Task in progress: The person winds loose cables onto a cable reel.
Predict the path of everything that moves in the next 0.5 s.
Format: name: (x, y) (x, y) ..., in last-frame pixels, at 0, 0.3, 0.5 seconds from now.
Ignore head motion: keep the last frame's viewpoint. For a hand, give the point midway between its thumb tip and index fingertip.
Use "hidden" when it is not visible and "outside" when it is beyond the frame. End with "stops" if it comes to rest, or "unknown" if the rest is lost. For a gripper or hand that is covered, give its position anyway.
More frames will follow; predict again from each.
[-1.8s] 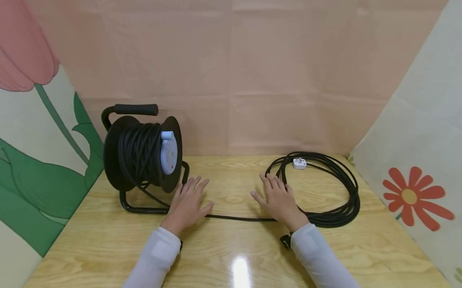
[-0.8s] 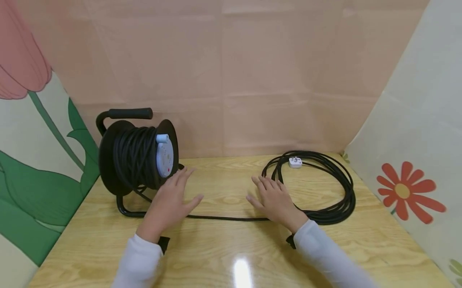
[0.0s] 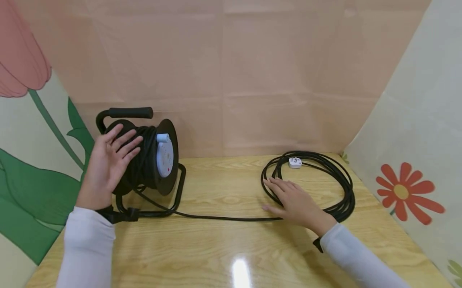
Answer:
left hand: (130, 125) (125, 114) (127, 108)

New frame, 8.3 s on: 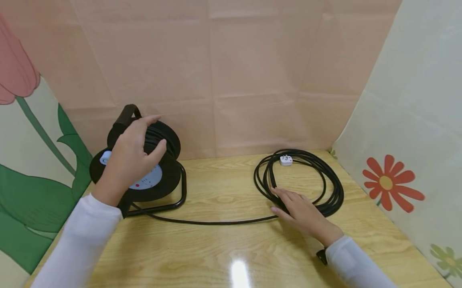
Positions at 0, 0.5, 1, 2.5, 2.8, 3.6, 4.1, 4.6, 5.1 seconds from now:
left hand: (174, 128) (178, 167) (161, 183) (125, 156) (124, 156) (118, 157) (112, 157) (117, 162) (118, 165)

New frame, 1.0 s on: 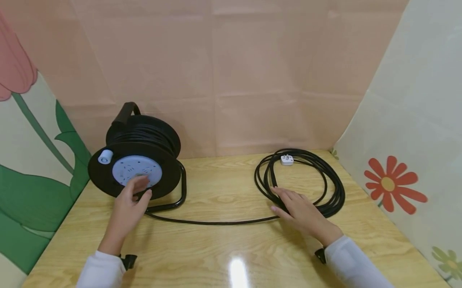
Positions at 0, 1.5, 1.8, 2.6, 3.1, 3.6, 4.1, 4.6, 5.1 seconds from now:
left hand: (161, 183) (124, 155) (123, 155) (117, 156) (111, 156) (116, 161) (117, 164) (115, 162) (126, 155)
right hand: (284, 198) (271, 213) (269, 222) (291, 183) (293, 183) (295, 184) (301, 184) (319, 182) (314, 175)

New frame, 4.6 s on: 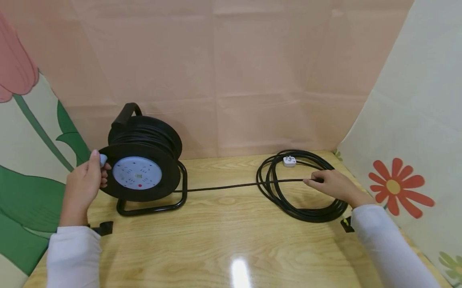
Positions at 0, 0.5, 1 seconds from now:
left hand: (115, 163) (127, 156) (142, 155)
right hand: (321, 185) (317, 177) (315, 167)

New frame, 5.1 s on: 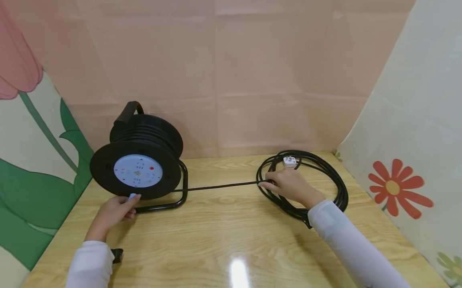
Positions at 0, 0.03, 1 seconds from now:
left hand: (149, 203) (149, 203) (128, 189)
right hand: (276, 186) (276, 186) (284, 178)

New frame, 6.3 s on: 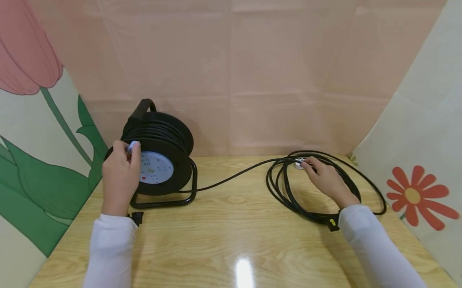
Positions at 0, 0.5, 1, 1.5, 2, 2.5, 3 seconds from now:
left hand: (146, 148) (160, 148) (168, 151) (182, 157) (194, 166) (196, 173) (197, 180)
right hand: (314, 165) (308, 168) (303, 169) (293, 170) (283, 175) (279, 178) (306, 170)

